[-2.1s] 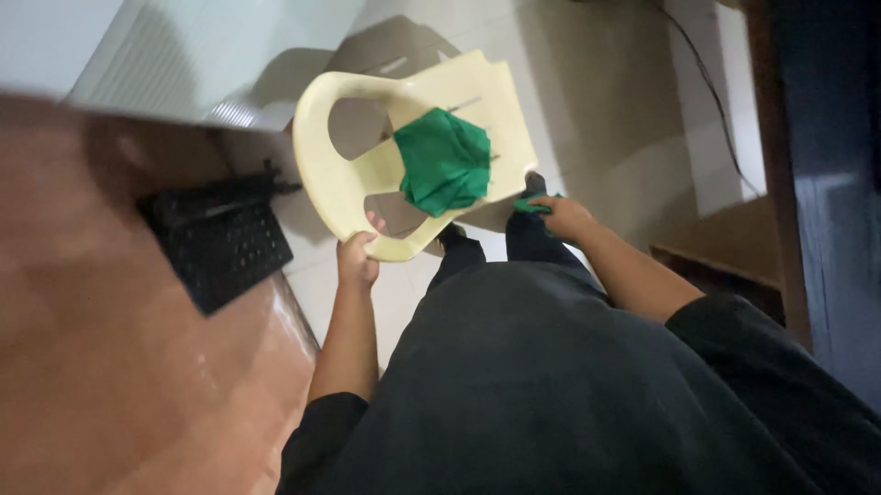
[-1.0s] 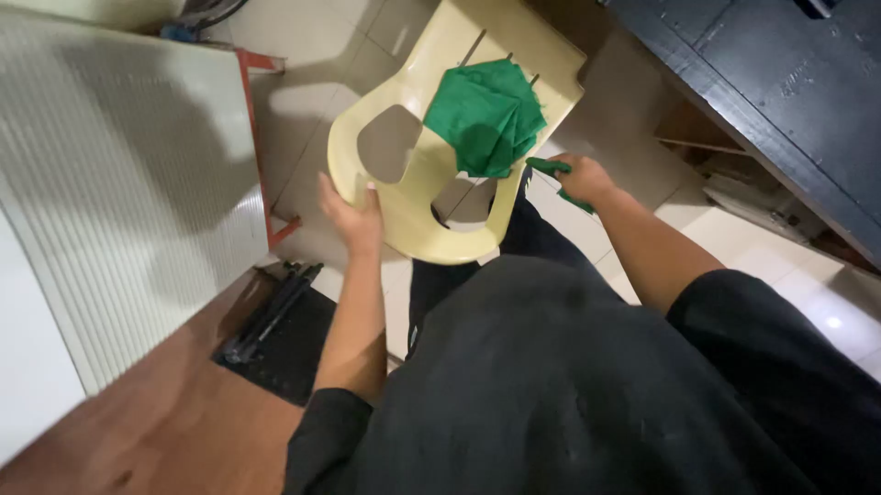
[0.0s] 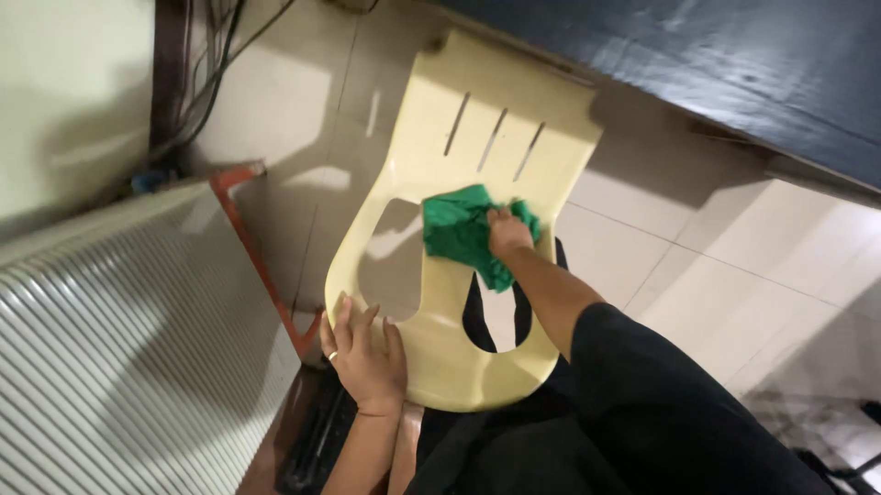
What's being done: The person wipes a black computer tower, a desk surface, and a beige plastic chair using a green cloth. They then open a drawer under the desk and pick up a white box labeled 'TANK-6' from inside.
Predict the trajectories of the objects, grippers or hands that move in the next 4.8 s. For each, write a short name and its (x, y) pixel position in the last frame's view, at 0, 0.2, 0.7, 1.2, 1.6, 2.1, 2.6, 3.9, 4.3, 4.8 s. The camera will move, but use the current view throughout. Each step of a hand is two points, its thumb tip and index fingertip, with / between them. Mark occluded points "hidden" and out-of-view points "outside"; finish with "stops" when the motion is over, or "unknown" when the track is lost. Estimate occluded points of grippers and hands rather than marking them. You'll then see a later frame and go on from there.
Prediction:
beige plastic chair: (457, 213) (465, 223) (492, 237) (474, 238) (455, 250) (427, 256) (408, 248) (413, 261) (452, 265) (488, 276)
large crumpled green cloth: (471, 231) (488, 191) outside outside stops
folded green wiping cloth: hidden hidden hidden (637, 284) (400, 338) (364, 342) (339, 238) (353, 300) (399, 340) (447, 335)
left hand: (387, 321)/(374, 307) (389, 322)/(379, 309) (393, 321)/(382, 309) (358, 321)/(318, 316) (329, 328)/(320, 300) (322, 337)/(317, 303) (360, 327)/(319, 302) (355, 350)/(306, 308) (371, 337)/(323, 303) (421, 315)/(366, 284)
right hand: (493, 226)/(491, 210) (523, 223)/(530, 202) outside (658, 302)/(645, 252) (402, 372)/(386, 328) (379, 377)/(356, 344) (340, 256)/(334, 223) (368, 336)/(351, 299) (408, 391)/(389, 353) (443, 376)/(439, 333)

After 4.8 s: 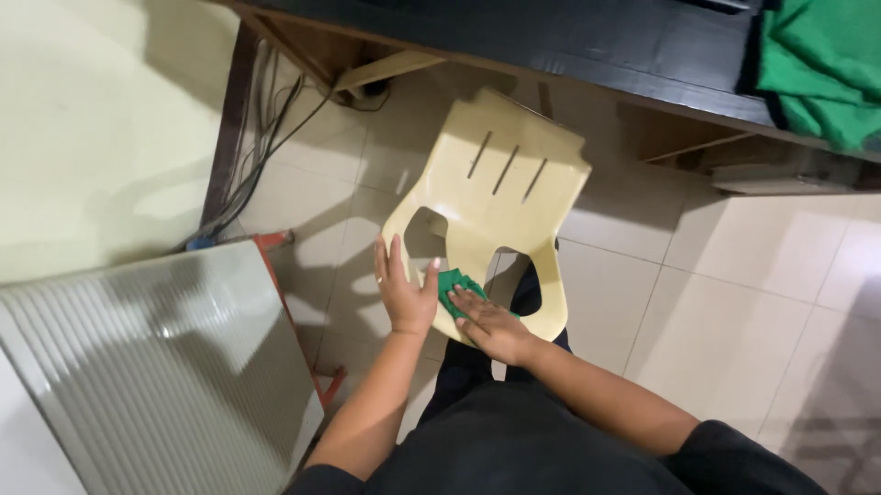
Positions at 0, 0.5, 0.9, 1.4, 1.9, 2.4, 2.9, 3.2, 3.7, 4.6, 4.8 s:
beige plastic chair: (485, 220) (555, 216) (569, 209) (567, 194) (568, 193) (567, 185) (556, 197) (552, 203) (567, 185) (571, 165) (568, 166)
folded green wiping cloth: (460, 293) (512, 296) (503, 258) (494, 245) (486, 237) (476, 231) (474, 236) (483, 240) (503, 267) (487, 257) (484, 210)
left hand: (437, 261)/(393, 235) (497, 218)/(463, 182) (492, 219)/(463, 188) (482, 192)/(462, 155) (479, 184)/(464, 143) (472, 179)/(455, 143) (472, 179)/(457, 139) (477, 182)/(460, 144) (486, 176)/(473, 137) (487, 167)/(468, 136) (481, 170)/(464, 141)
right hand: (461, 325)/(453, 297) (518, 317)/(514, 294) (482, 302)/(497, 260) (473, 283)/(487, 245) (460, 275)/(478, 238) (449, 275)/(467, 235) (446, 275)/(468, 236) (463, 273)/(478, 241) (510, 281)/(505, 266) (490, 282)/(483, 261) (480, 238)/(481, 210)

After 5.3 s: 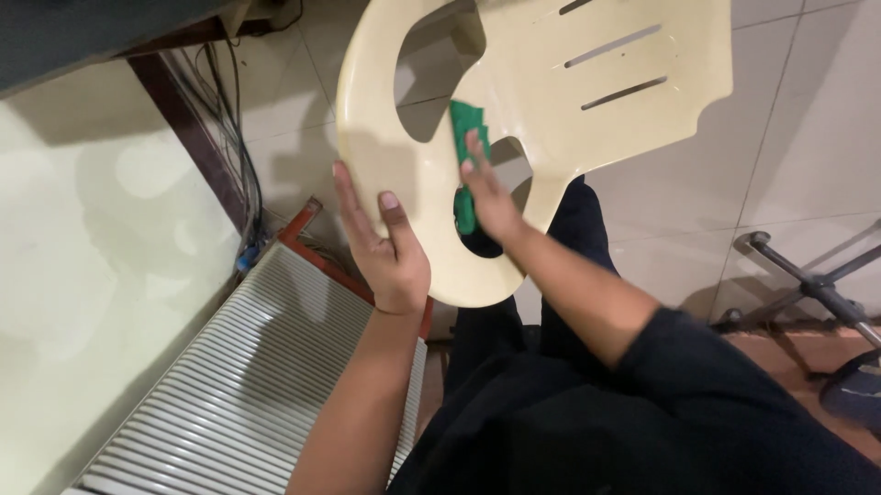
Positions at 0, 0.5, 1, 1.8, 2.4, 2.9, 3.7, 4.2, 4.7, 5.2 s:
beige plastic chair: (520, 99) (501, 92) (495, 92) (503, 69) (495, 51) (499, 48) (527, 81) (519, 79) (503, 103) (512, 79)
folded green wiping cloth: (468, 154) (502, 83) (555, 31) (584, 102) outside (605, 9) (588, 109) (702, 51) outside outside
left hand: (390, 197)/(339, 166) (404, 205)/(340, 176) (406, 206)/(340, 181) (554, 131)/(560, 58) (535, 119)/(533, 51) (539, 118)/(534, 49) (533, 160)/(528, 116) (627, 48)/(609, 4) (615, 52)/(587, 25) (621, 49)/(599, 5)
right hand: (466, 161)/(473, 132) (485, 111)/(490, 78) (530, 67)/(541, 24) (541, 150)/(552, 106) outside (534, 11)/outside (574, 142)/(571, 111) (661, 80)/(678, 44) outside outside

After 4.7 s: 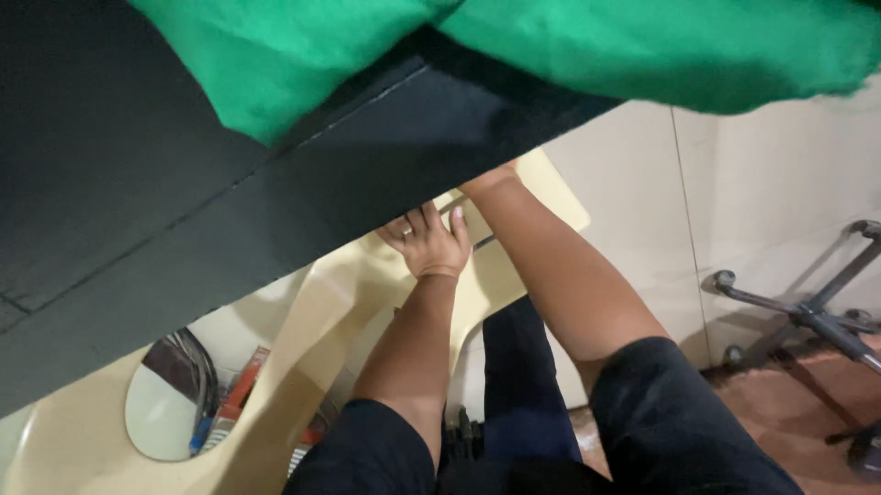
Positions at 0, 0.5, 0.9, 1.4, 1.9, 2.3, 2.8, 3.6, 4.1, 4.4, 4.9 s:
beige plastic chair: (351, 296) (344, 273) (352, 269) (350, 274) stops
folded green wiping cloth: (519, 152) (497, 93) (573, 175) (572, 186) (576, 181) (574, 180) (497, 151) (545, 218) (557, 134) (584, 208) (578, 213)
right hand: (440, 144)/(449, 109) (473, 121)/(490, 88) (549, 203)/(576, 165) (552, 209)/(580, 175) (553, 210)/(577, 177) (552, 213)/(567, 178) (468, 203)/(461, 161) (513, 243)/(516, 207) (537, 149)/(560, 119) (540, 236)/(573, 203) (522, 243)/(567, 205)

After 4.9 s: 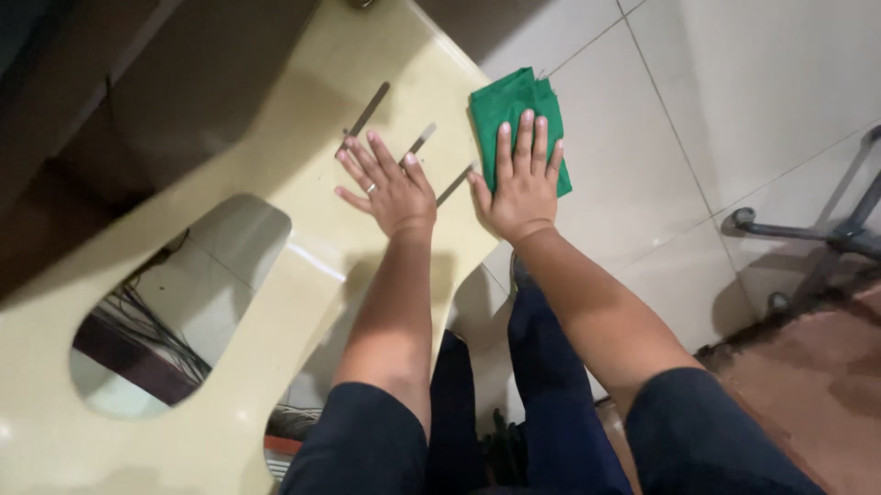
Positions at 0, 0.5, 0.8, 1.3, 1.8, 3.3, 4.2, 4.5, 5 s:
beige plastic chair: (324, 250) (318, 274) (318, 274) (327, 319) (352, 404) (144, 374) (32, 330) (18, 329) (37, 338)
folded green wiping cloth: (519, 131) (493, 150) (444, 252) (428, 385) outside outside outside outside outside
left hand: (410, 159)/(368, 135) (238, 313)/(207, 252) (52, 467)/outside outside outside outside outside outside outside
right hand: (472, 176)/(507, 126) (467, 193)/(479, 146) (437, 278)/(432, 245) (423, 373)/(428, 346) outside outside (59, 379)/outside (38, 383)/outside (74, 385)/outside

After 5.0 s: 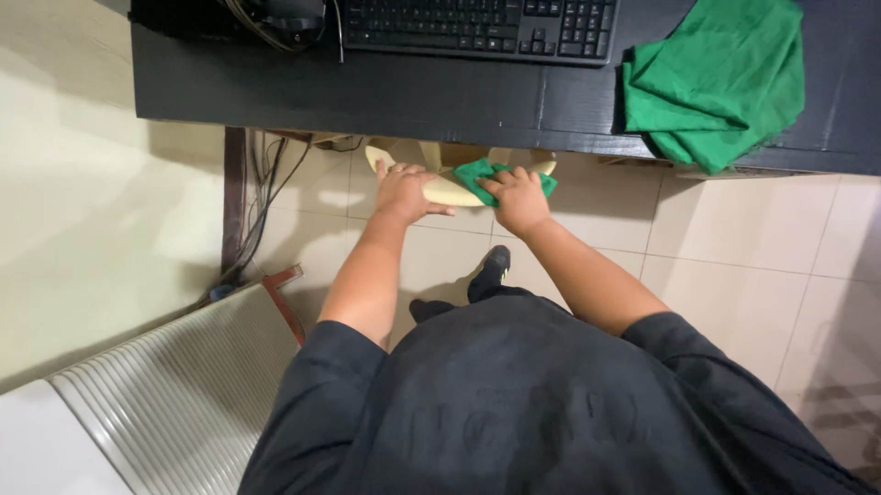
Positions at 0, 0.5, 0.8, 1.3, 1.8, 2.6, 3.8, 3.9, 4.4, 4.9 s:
beige plastic chair: (452, 172) (455, 169) (457, 171) (466, 166) (474, 169) (477, 161) stops
large crumpled green cloth: (716, 83) (716, 83) (716, 83) (716, 83) (716, 83) (716, 83) (709, 87) (712, 88) (756, 117) outside
folded green wiping cloth: (493, 179) (498, 171) (496, 176) (503, 171) (540, 184) outside outside stops
left hand: (455, 218)/(435, 177) (458, 211)/(440, 171) (459, 213)/(439, 173) (465, 208)/(446, 169) (466, 207)/(447, 169) (605, 123)/(607, 105) (635, 123)/(615, 131) (644, 115)/(635, 120) (834, 50)/(825, 45) outside
right hand: (499, 199)/(478, 179) (502, 193)/(482, 172) (504, 197)/(482, 177) (511, 193)/(488, 172) (565, 217)/(538, 188) (836, 118)/outside (713, 101)/(717, 79) (711, 109)/(713, 91) (853, 89)/(859, 57) outside

